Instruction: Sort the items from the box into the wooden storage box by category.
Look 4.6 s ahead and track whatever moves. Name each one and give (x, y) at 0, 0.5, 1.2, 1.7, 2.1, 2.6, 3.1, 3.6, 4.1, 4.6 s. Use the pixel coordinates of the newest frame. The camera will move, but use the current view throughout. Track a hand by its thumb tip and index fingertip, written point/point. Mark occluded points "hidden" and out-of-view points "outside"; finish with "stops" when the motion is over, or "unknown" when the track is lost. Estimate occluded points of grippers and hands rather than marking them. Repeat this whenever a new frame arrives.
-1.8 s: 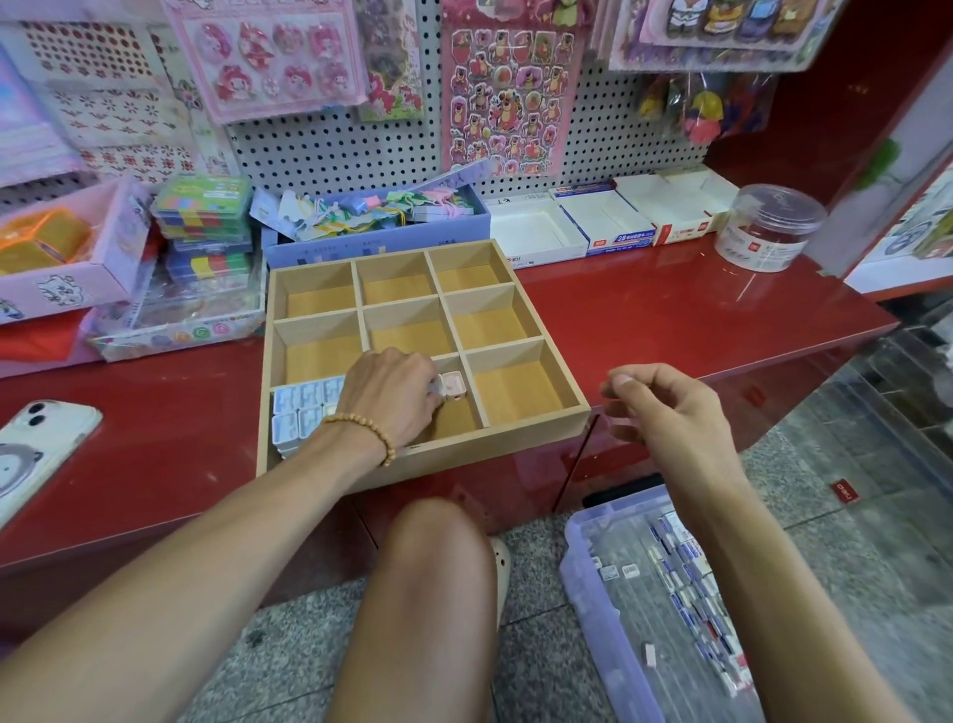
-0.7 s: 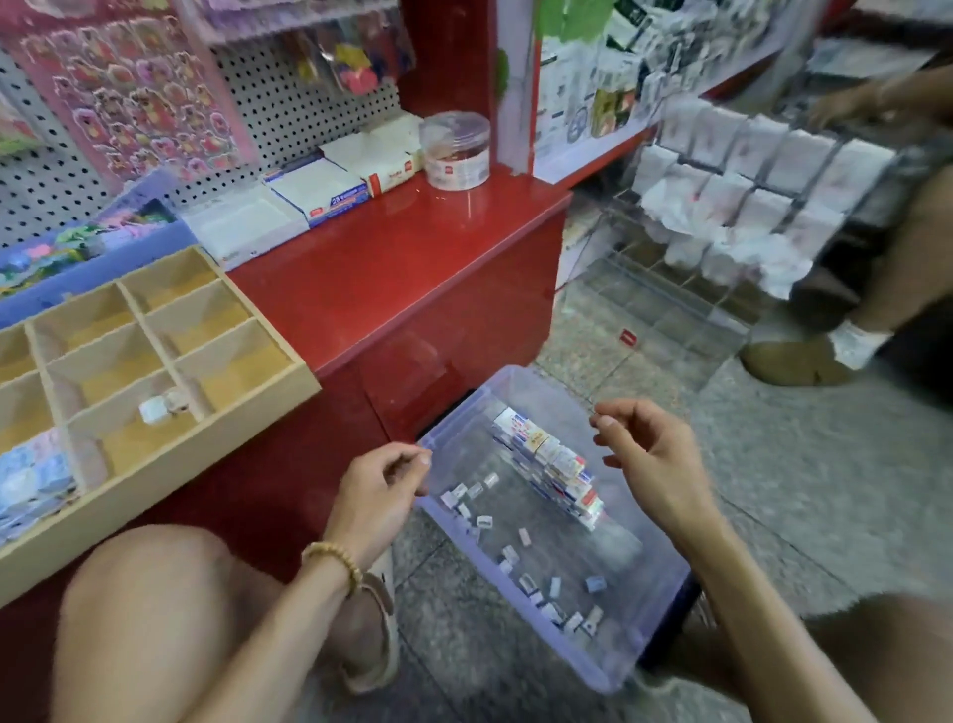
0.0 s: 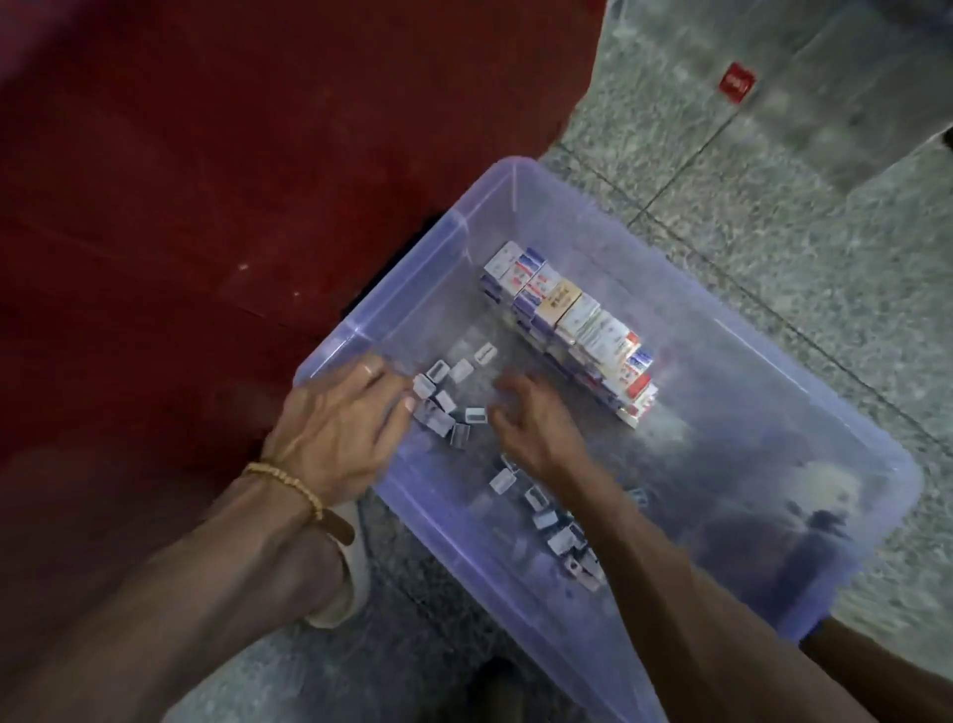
handful of small sharpeners: hidden (440, 411) (473, 416) (500, 412) (490, 394) (496, 409) (492, 389) (517, 432) hidden hidden
white pencil sharpener: hidden hidden hidden hidden hidden (494, 374) (455, 319) (447, 238) hidden outside
left hand: (403, 392)/(403, 398) (405, 397)/(407, 387) (411, 402)/(409, 392) (409, 402)/(409, 392) (410, 401)/(407, 393) (424, 386)/(419, 381) (456, 337)/(464, 292) (459, 321)/(441, 229) unknown
right hand: (491, 408)/(493, 388) (449, 430)/(442, 393) (479, 450)/(457, 417) (493, 436)/(488, 416) (467, 385)/(472, 379) (499, 368)/(470, 375) (466, 303)/(420, 345) (443, 234)/(415, 334) unknown

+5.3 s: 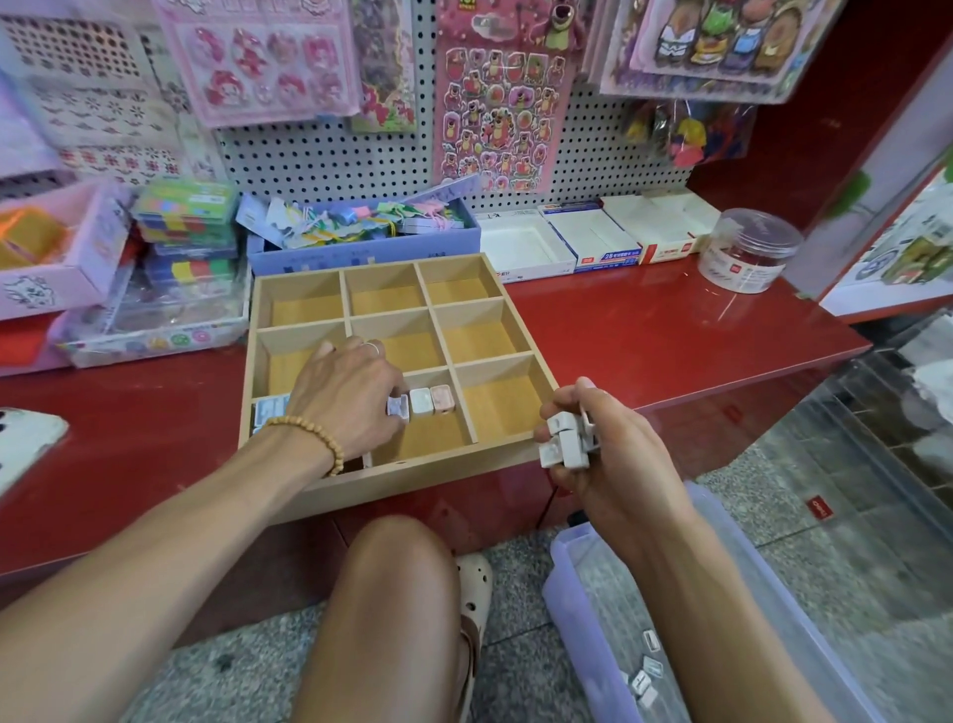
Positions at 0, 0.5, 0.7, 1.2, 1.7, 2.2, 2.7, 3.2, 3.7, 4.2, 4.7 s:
handful of small sharpeners: (569, 440) (541, 409) (526, 388) (501, 409) (455, 414) (480, 405) (508, 415) (519, 417) (496, 423) (505, 422) (542, 421)
white pencil sharpener: (551, 453) (516, 422) (499, 398) (431, 376) (412, 368) (391, 379) (380, 414) (380, 407) hidden hidden hidden
white pencil sharpener: hidden hidden hidden hidden hidden hidden hidden hidden hidden (447, 387) (437, 412)
left hand: (415, 404)/(411, 386) (450, 373)/(442, 382) (487, 395)/(477, 385) (424, 378)/(420, 367) (437, 400)/(440, 365) (402, 396)/(398, 364) (404, 422)/(391, 389) (399, 400)/(393, 384) (472, 430)/(481, 397) (458, 414)/(456, 367) (437, 421)/(453, 406)
right hand: (573, 380)/(551, 401) (553, 353)/(529, 373) (538, 334)/(513, 349) (489, 358)/(474, 373) (428, 367)/(415, 396) (469, 342)/(461, 370) (499, 353)/(488, 378) (471, 376)/(483, 394) (451, 391)/(442, 409) (451, 389)/(456, 420) (513, 405)/(506, 390)

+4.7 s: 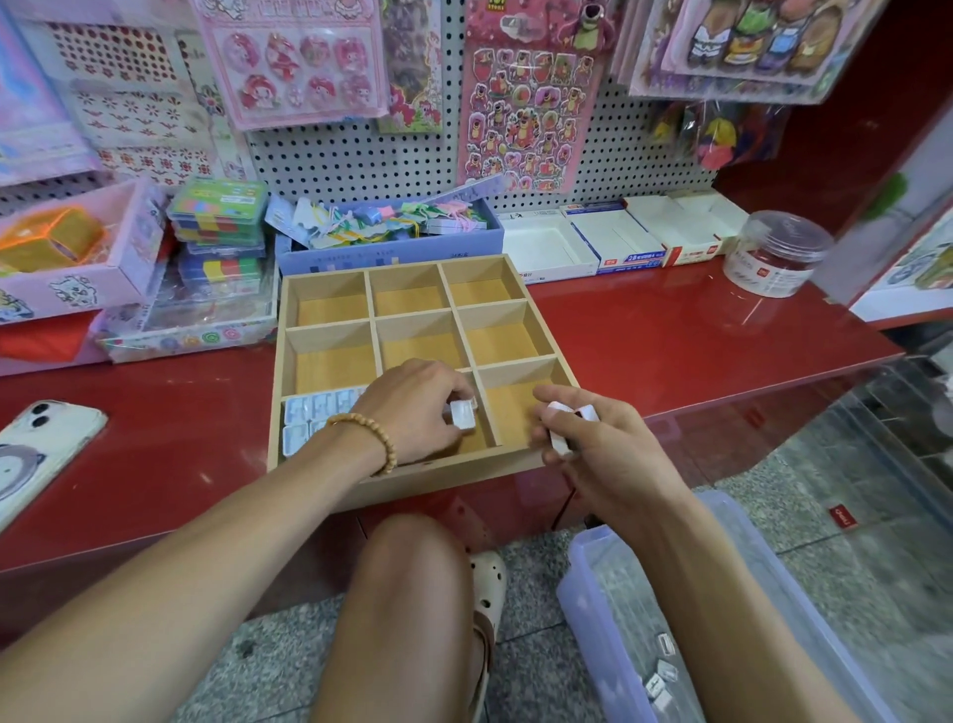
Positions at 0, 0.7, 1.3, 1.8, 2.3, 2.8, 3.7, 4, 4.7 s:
handful of small sharpeners: (567, 426) (585, 444) (553, 449) (528, 436) (578, 429) hidden hidden hidden hidden
white pencil sharpener: hidden (563, 425) (519, 408) (494, 403) (443, 413) (450, 424) hidden hidden (451, 428)
white pencil sharpener: hidden hidden hidden hidden hidden hidden (509, 418) (480, 413) (431, 431)
left hand: (462, 423)/(478, 408) (478, 434)/(474, 402) (531, 435)/(533, 398) (506, 421)/(512, 394) (456, 424)/(452, 402) (468, 437)/(458, 404) (506, 439)/(509, 410) (503, 443)/(503, 405) (446, 443)/(442, 406)
right hand: (539, 410)/(531, 395) (567, 395)/(554, 428) (523, 394)/(512, 427) (501, 390)/(499, 437) (575, 380)/(562, 411) (552, 395)/(550, 422) (515, 411)/(515, 422) (487, 415)/(503, 429) (542, 411)/(546, 404)

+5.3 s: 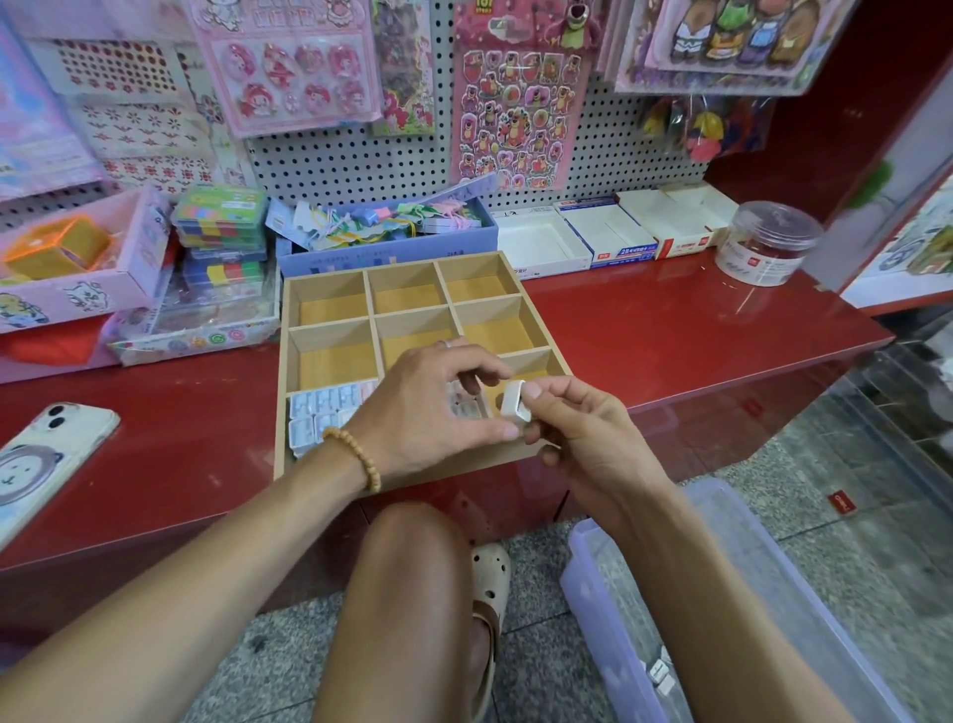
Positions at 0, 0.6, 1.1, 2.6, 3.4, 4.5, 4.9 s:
white pencil sharpener: (515, 400) (481, 403) (412, 420) (433, 447) hidden hidden hidden
handful of pastel sharpeners: hidden hidden hidden hidden hidden (623, 632) (607, 615)
left hand: (518, 433)/(512, 383) (502, 434)/(492, 394) (431, 427)/(421, 394) (625, 491)/(645, 496) (645, 589)/(634, 580) (636, 577)/(633, 560) (640, 577)/(635, 560)
right hand: (523, 388)/(520, 395) (481, 402)/(477, 402) (557, 368)/(543, 377) (874, 525)/(856, 523) (722, 686)/(721, 696) (611, 648)/(632, 619) (595, 639)/(595, 607)

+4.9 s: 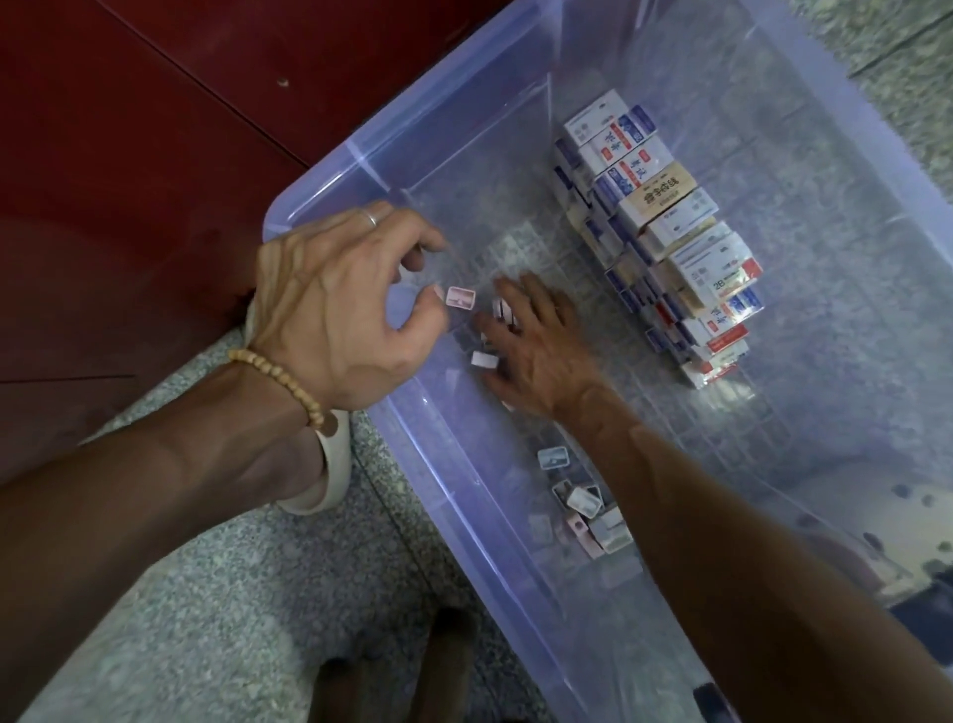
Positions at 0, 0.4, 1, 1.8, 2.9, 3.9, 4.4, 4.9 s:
handful of pastel sharpeners: (503, 325) (514, 309) (509, 302) (532, 311) hidden hidden hidden hidden
right hand: (483, 364)/(486, 318) (495, 373)/(498, 313) (501, 347)/(506, 315) (513, 289)/(522, 276) unknown

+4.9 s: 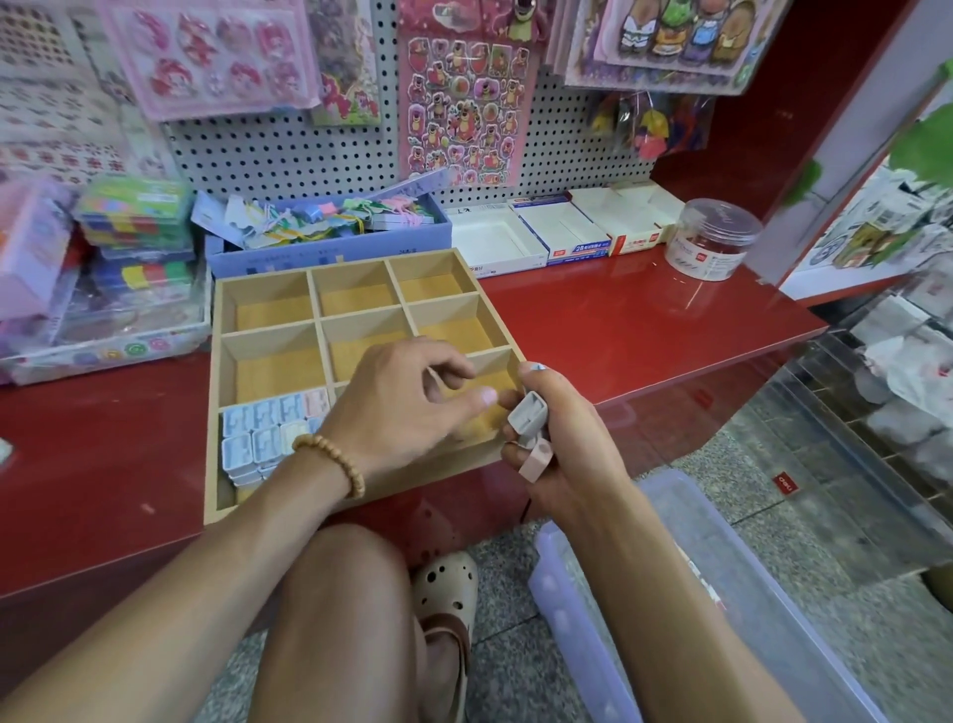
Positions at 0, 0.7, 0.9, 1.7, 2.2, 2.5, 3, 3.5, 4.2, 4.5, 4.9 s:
handful of pastel sharpeners: (530, 429) (504, 424) (517, 430) (524, 425) (500, 401) (503, 413) (522, 425) (532, 427) (487, 407) (478, 404) (483, 414)
grey-white pencil sharpener: (527, 414) (399, 391) (385, 401) (400, 395) (400, 395) (400, 394) (399, 394) (399, 394) hidden hidden hidden
pink pencil sharpener: (535, 461) (508, 459) (519, 463) (525, 458) (495, 436) (473, 417) (382, 402) (377, 408) hidden hidden hidden
blue pencil sharpener: hidden hidden hidden hidden hidden hidden hidden hidden (462, 399) (447, 394) (429, 394)
left hand: (493, 388)/(479, 380) (407, 400)/(417, 374) (386, 399)/(405, 382) (406, 394)/(412, 375) (504, 458)/(502, 422) (479, 422)/(482, 410) (371, 386)/(385, 390) (370, 372)/(376, 383) (423, 370)/(434, 366) (433, 388)/(451, 379) (427, 371)/(429, 369)
right hand: (512, 372)/(508, 377) (482, 370)/(478, 371) (494, 373)/(490, 375) (503, 370)/(501, 374) (474, 363)/(456, 377) (486, 361)/(478, 367) (503, 373)/(501, 370) (509, 382)/(504, 381) (447, 403)/(450, 415) (435, 396)/(439, 423) (446, 385)/(439, 420)

